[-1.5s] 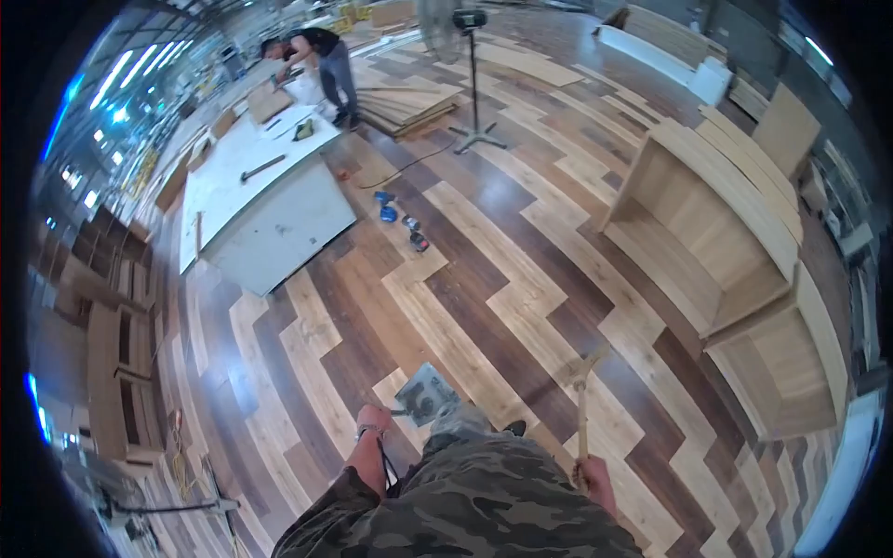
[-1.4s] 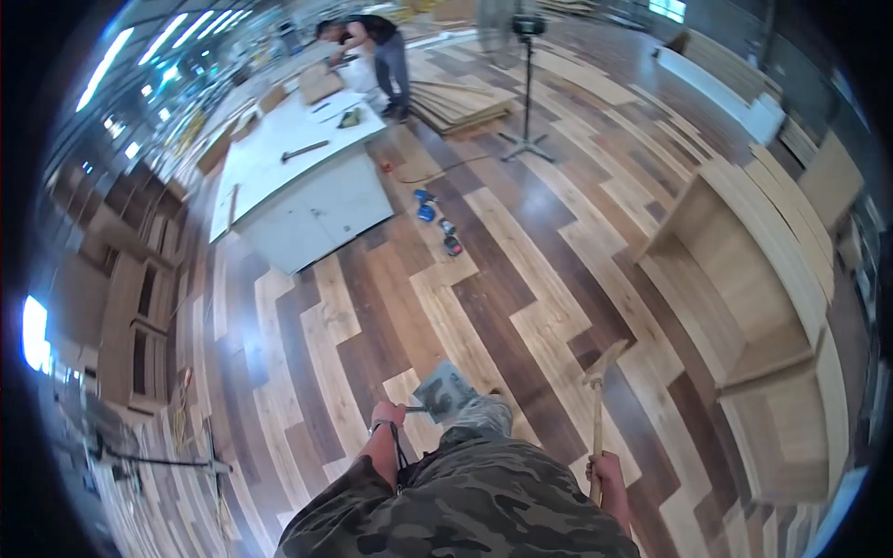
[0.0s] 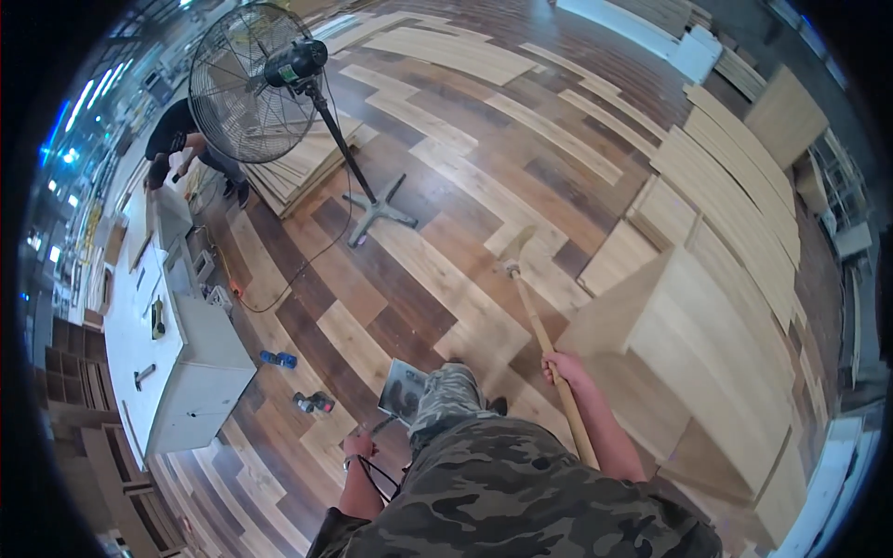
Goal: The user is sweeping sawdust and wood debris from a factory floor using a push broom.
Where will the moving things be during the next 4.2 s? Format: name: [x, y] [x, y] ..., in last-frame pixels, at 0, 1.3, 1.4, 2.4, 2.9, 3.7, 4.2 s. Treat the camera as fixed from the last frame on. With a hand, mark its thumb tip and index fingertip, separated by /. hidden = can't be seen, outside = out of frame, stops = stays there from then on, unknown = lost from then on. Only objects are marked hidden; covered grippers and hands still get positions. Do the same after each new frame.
bamboo-handled broom: [539, 331] [558, 121] [556, 116] [487, 64] [574, 82] [485, 36] [559, 47]
long-handled metal dustpan: [402, 393] [432, 134] [432, 132] [431, 79] [442, 85] [435, 59] [444, 57]
left hand: [366, 432]/[370, 442] [404, 147]/[407, 157] [405, 144]/[408, 154] [393, 76]/[395, 81] [403, 81]/[405, 85] [407, 59]/[406, 64] [416, 53]/[420, 55]
right hand: [544, 356]/[545, 359] [562, 127]/[562, 131] [556, 118]/[555, 122] [490, 69]/[491, 71] [573, 86]/[574, 87] [491, 36]/[492, 42] [557, 50]/[559, 51]

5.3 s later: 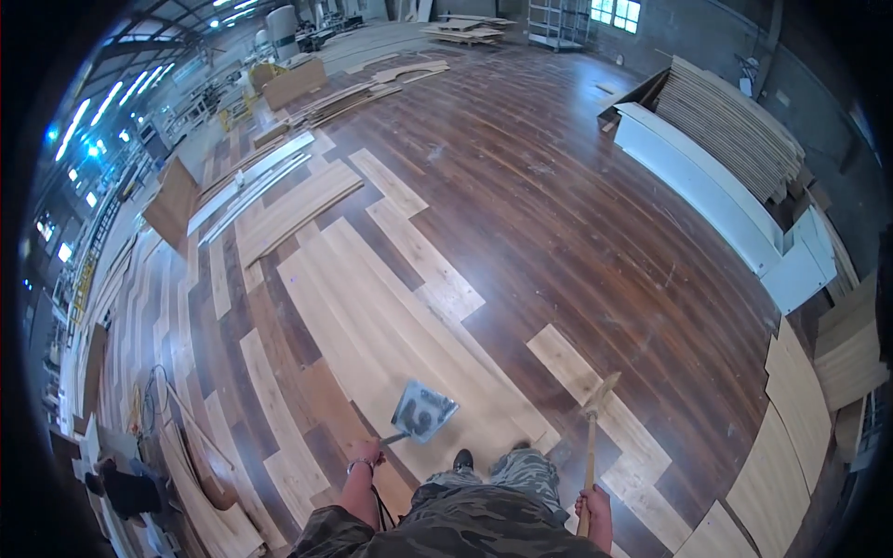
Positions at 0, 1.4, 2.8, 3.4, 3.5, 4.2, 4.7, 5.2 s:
bamboo-handled broom: [590, 458] [590, 210] [546, 114] [532, 105] [530, 107] [499, 65] [460, 54] [479, 50]
long-handled metal dustpan: [421, 413] [465, 220] [457, 123] [457, 94] [457, 90] [445, 75] [448, 75] [445, 68]
left hand: [371, 438]/[378, 449] [432, 229]/[436, 235] [437, 123]/[441, 126] [437, 93]/[441, 95] [437, 88]/[441, 89] [433, 73]/[435, 75] [437, 72]/[441, 73] [433, 63]/[435, 64]
right hand: [582, 493]/[585, 489] [592, 222]/[592, 223] [543, 117]/[543, 116] [531, 106]/[532, 105] [529, 107]/[530, 106] [501, 66]/[501, 67] [467, 53]/[466, 56] [482, 50]/[482, 52]

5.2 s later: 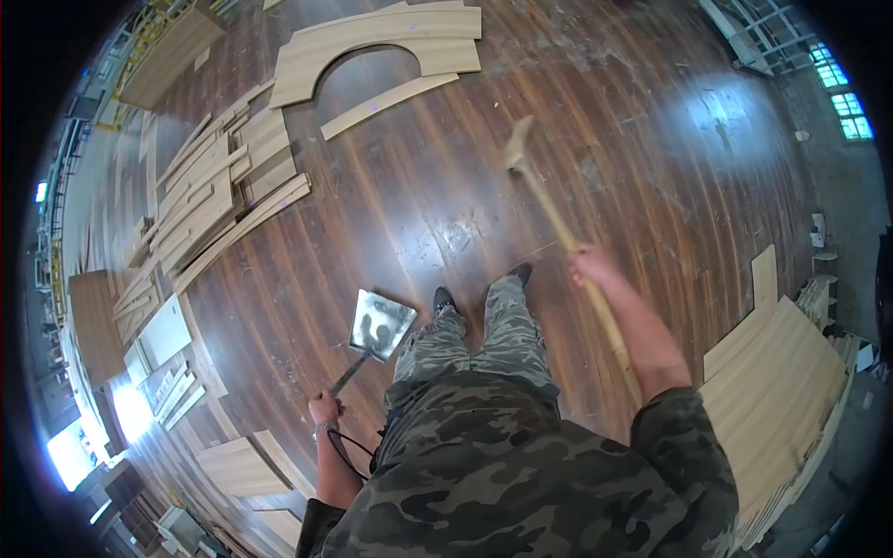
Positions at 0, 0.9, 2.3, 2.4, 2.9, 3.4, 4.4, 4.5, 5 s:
bamboo-handled broom: [560, 227] [633, 189] [635, 253] [622, 228] [582, 76] [665, 228] [690, 199] [702, 232] [679, 168]
long-handled metal dustpan: [380, 326] [444, 215] [454, 124] [455, 119] [470, 72] [508, 59] [585, 81] [586, 77] [573, 63]
left hand: [326, 389]/[334, 394] [361, 269]/[374, 278] [363, 121]/[363, 131] [362, 110]/[361, 121] [402, 35]/[399, 43] [436, 25]/[432, 32] [518, 24]/[514, 31] [522, 23]/[518, 31] [522, 16]/[517, 21]
right hand: [570, 257]/[566, 252] [645, 227]/[640, 212] [623, 267]/[623, 266] [611, 243]/[610, 242] [573, 83]/[569, 85] [647, 233]/[645, 235] [674, 212]/[671, 213] [685, 237]/[684, 241] [666, 180]/[661, 183]

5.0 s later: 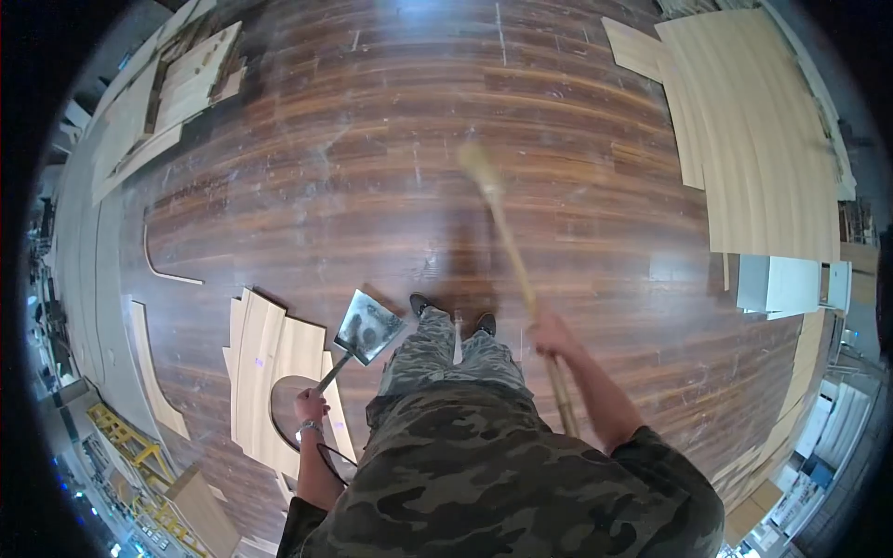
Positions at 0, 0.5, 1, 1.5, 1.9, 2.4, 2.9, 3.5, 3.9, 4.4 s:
bamboo-handled broom: [522, 276] [445, 239] [543, 191] [371, 186] [315, 254] [301, 194] [317, 201] [267, 117] [303, 81] [379, 99]
long-handled metal dustpan: [366, 329] [361, 324] [369, 312] [361, 332] [369, 311] [403, 343] [404, 321] [378, 300] [335, 320] [248, 331]
left hand: [314, 389]/[321, 393] [334, 380]/[341, 385] [344, 377]/[357, 381] [367, 397]/[371, 402] [400, 371]/[408, 375] [446, 380]/[458, 378] [467, 375]/[476, 364] [439, 371]/[450, 358] [360, 390]/[372, 385] [261, 397]/[272, 397]
right hand: [534, 330]/[531, 321] [476, 291]/[477, 262] [563, 237]/[562, 236] [432, 206]/[413, 195] [364, 224]/[353, 228] [332, 167]/[329, 172] [348, 141]/[343, 155] [295, 92]/[293, 98] [327, 74]/[332, 75] [405, 102]/[404, 110]

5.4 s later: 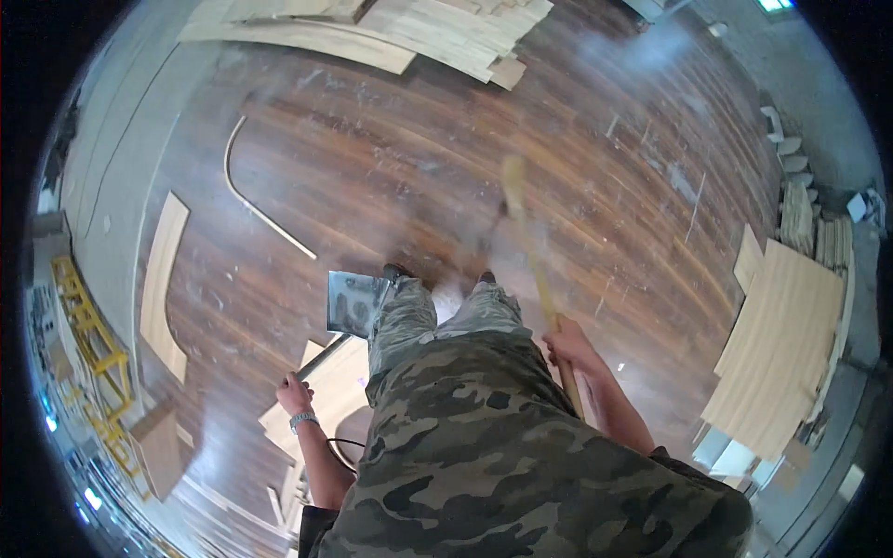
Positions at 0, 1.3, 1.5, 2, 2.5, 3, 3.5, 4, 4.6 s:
bamboo-handled broom: [541, 282] [461, 294] [388, 260] [542, 325] [517, 311] [365, 232] [272, 140] [221, 87] [144, 128]
long-handled metal dustpan: [353, 306] [287, 299] [278, 275] [250, 223] [251, 273] [216, 287] [175, 239] [178, 237] [146, 259]
left hand: [290, 369]/[301, 377] [219, 330]/[228, 344] [210, 308]/[211, 317] [191, 296]/[198, 304] [208, 313]/[215, 324] [204, 327]/[209, 337] [162, 294]/[170, 297] [163, 295]/[169, 296] [132, 299]/[137, 301]
right hand: [546, 334]/[547, 326] [457, 363]/[465, 344] [386, 337]/[395, 310] [521, 356]/[527, 350] [516, 338]/[511, 343] [337, 198]/[336, 204] [298, 137]/[298, 139] [220, 100]/[220, 104] [140, 126]/[140, 127]

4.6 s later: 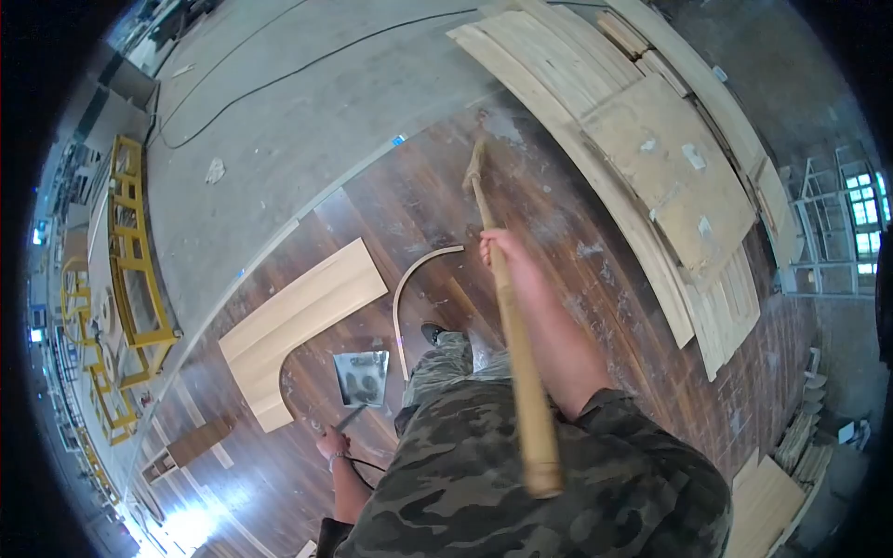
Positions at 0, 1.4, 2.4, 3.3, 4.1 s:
bamboo-handled broom: [495, 251] [367, 163] [432, 167] [408, 128] [435, 75]
long-handled metal dustpan: [361, 379] [382, 382] [365, 337] [404, 274] [336, 273]
left hand: [327, 426]/[337, 432] [392, 416]/[400, 419] [397, 407]/[407, 403] [409, 362]/[421, 358] [317, 335]/[325, 339]
right hand: [480, 232]/[485, 238] [439, 137]/[432, 140] [483, 140]/[472, 147] [449, 118]/[443, 124] [460, 81]/[460, 84]

